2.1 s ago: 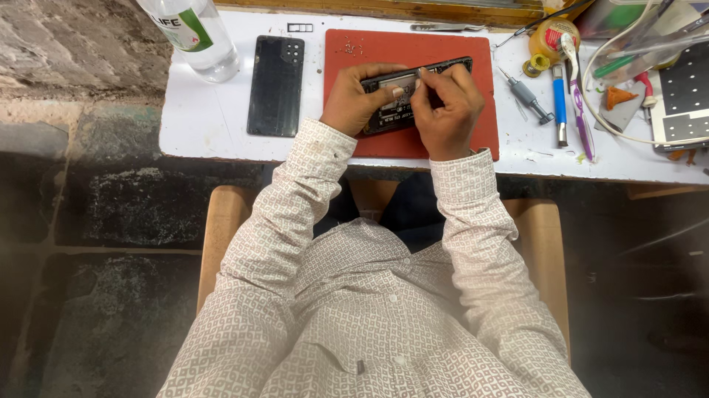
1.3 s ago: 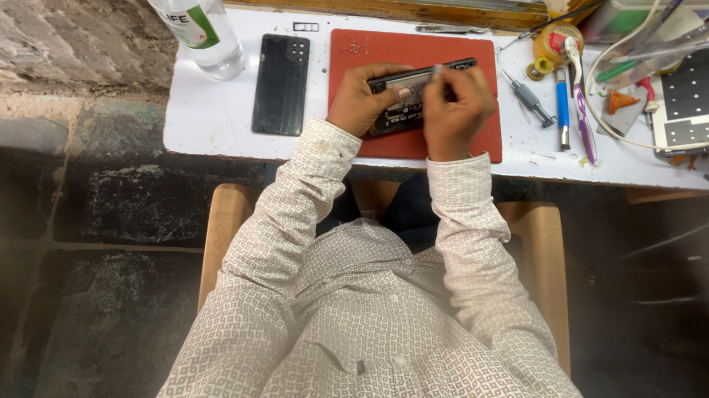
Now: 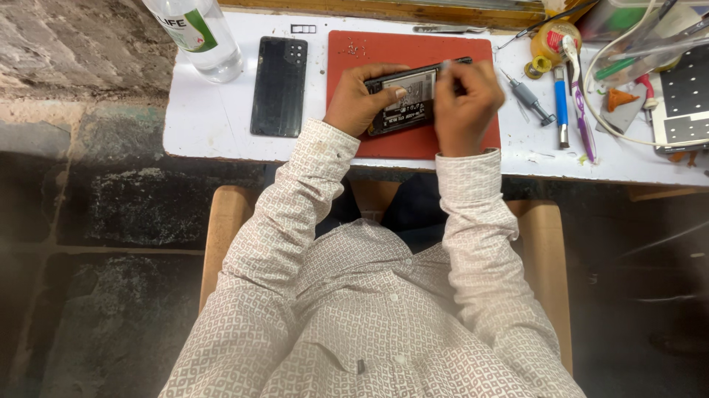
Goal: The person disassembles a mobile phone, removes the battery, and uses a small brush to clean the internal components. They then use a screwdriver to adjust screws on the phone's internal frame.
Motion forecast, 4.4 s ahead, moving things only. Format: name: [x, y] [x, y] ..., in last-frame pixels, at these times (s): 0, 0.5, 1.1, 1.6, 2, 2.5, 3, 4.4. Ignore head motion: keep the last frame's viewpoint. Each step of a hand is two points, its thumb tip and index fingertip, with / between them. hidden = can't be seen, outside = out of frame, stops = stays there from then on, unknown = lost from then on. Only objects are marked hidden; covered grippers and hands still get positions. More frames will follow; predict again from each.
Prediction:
opened black phone with exposed battery: [419, 96] [421, 97] [418, 97] [418, 97] [418, 96] [421, 96] [418, 97] [435, 85]
small metal scraper blade: [445, 64] [474, 59] [454, 63] [440, 66] [454, 63] [449, 64] [420, 73] [406, 78]
right hand: [450, 68]/[449, 69] [477, 63]/[476, 59] [453, 72]/[451, 70] [446, 76]/[447, 69] [454, 66]/[451, 69] [446, 70]/[441, 74] [429, 77]/[427, 78] [410, 88]/[410, 86]

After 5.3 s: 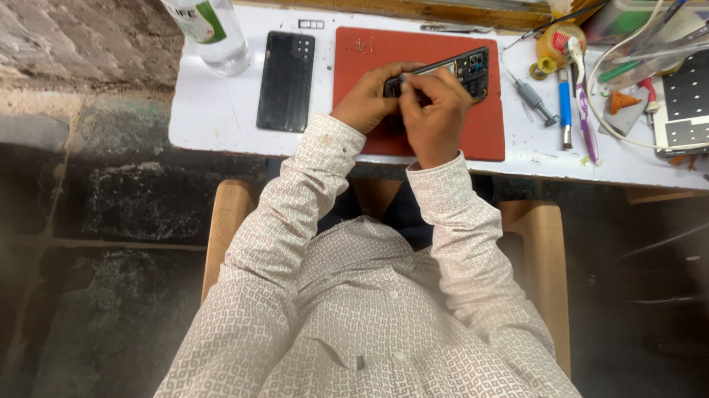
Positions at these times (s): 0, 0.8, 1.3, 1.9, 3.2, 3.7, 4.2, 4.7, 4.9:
opened black phone with exposed battery: [439, 83] [441, 79] [439, 86] [441, 87] [444, 88] [428, 75] [417, 77] [400, 78] [397, 80]
small metal scraper blade: [403, 77] [388, 84] [409, 82] [399, 78] [397, 85] [417, 57] [419, 47] [398, 37] [391, 32]
left hand: [407, 102]/[420, 68] [405, 105]/[416, 65] [411, 101]/[412, 69] [408, 98]/[411, 66] [407, 104]/[415, 71] [399, 52]/[403, 42] [398, 64]/[396, 36] [330, 44]/[389, 22] [326, 48]/[387, 29]
right hand: [408, 88]/[410, 84] [392, 96]/[388, 87] [415, 85]/[415, 75] [404, 82]/[403, 72] [412, 96]/[397, 88] [419, 64]/[422, 54] [420, 59]/[428, 42] [398, 43]/[400, 36] [393, 36]/[396, 31]

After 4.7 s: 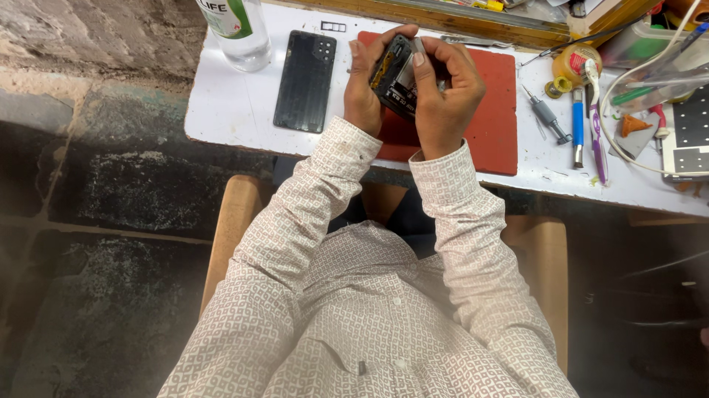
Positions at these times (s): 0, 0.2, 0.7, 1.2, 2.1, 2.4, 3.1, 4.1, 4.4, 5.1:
opened black phone with exposed battery: [417, 86] [413, 88] [416, 88] [417, 87] [415, 87] [415, 87] [400, 97] [398, 96] [417, 96] [426, 95]
small metal scraper blade: [418, 45] [411, 40] [395, 51] [400, 48] [404, 37] [392, 48] [373, 35] [396, 22] [475, 60] [481, 58]
left hand: [350, 47]/[410, 30] [345, 51]/[407, 37] [347, 52]/[412, 39] [350, 50]/[413, 39] [353, 51]/[407, 34] [350, 50]/[408, 38] [344, 41]/[388, 44] [350, 50]/[384, 36] [372, 55]/[396, 34] [386, 60]/[390, 59]
right hand: [418, 52]/[420, 44] [414, 44]/[416, 40] [401, 54]/[402, 52] [407, 50]/[406, 47] [410, 40]/[412, 34] [402, 52]/[401, 48] [380, 39]/[381, 33] [401, 32]/[403, 25] [475, 63]/[474, 66] [485, 62]/[483, 63]

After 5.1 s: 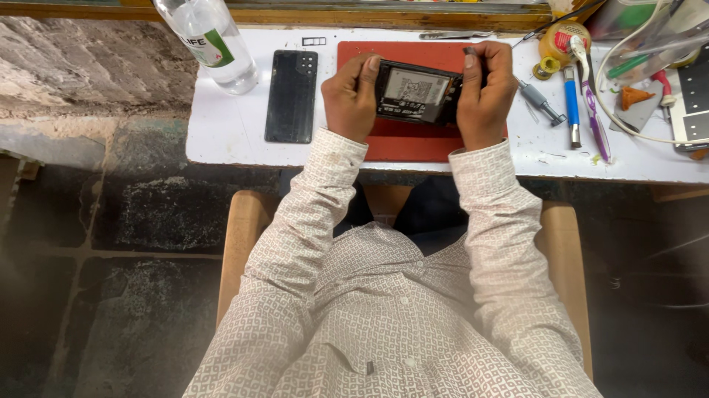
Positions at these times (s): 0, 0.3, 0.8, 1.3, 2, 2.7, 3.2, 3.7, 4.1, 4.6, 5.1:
opened black phone with exposed battery: [419, 94] [428, 97] [420, 58] [579, 79] [665, 121] [502, 78] [428, 77] [419, 75] [413, 73] stops
small metal scraper blade: [469, 50] [459, 41] hidden hidden hidden hidden hidden [429, 25] [416, 33] [413, 36] [422, 27]
left hand: [374, 65]/[379, 63] [391, 60]/[384, 79] [408, 65]/[416, 62] [435, 127]/[403, 69] [500, 326]/[518, 288] [394, 27]/[442, 16] [374, 28]/[428, 23] [374, 40]/[418, 46] [371, 42]/[415, 27] [371, 43]/[410, 30] [376, 43]/[413, 39]
right hand: [473, 53]/[472, 55] [462, 40]/[468, 39] [487, 37]/[487, 37] [609, 80]/[615, 77] [703, 134]/[704, 134] [520, 85]/[529, 75] [432, 63]/[437, 58] [430, 28]/[431, 16] [419, 40]/[420, 30] [417, 38]/[418, 30] [425, 28]/[426, 19]

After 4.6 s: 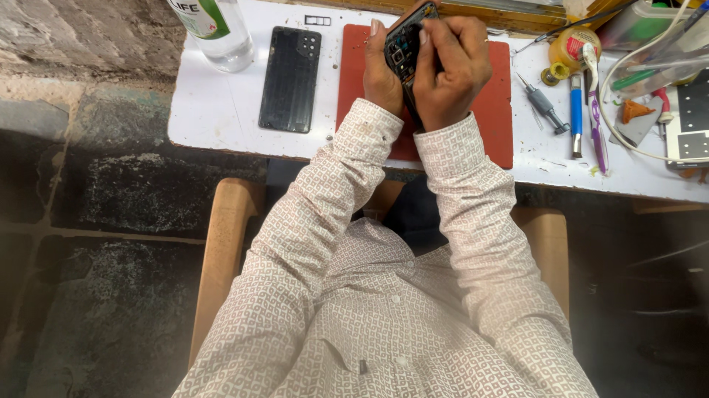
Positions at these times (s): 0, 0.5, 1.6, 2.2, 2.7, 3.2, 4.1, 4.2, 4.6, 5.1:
small metal scraper blade: [422, 25] [431, 16] [415, 28] [421, 9] [413, 19] [425, 16] [429, 15] [426, 17] [430, 10] [424, 17]
right hand: [426, 28]/[428, 19] [435, 17]/[437, 8] [423, 28]/[421, 22] [426, 14]/[427, 5] [422, 19]/[423, 10] [430, 20]/[437, 2] [435, 19]/[433, 9] [433, 21]/[430, 13] [434, 15]/[433, 6] [429, 20]/[428, 14]

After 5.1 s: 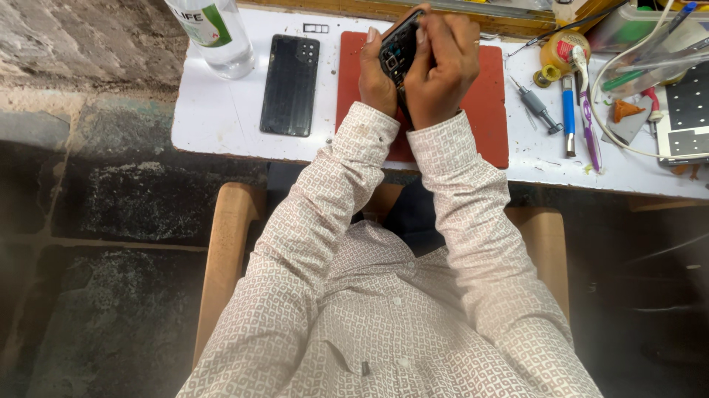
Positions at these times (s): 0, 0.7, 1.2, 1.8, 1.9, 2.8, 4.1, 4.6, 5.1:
right hand: [424, 26]/[423, 21] [426, 24]/[425, 14] [421, 26]/[420, 14] [417, 32]/[415, 20] stops

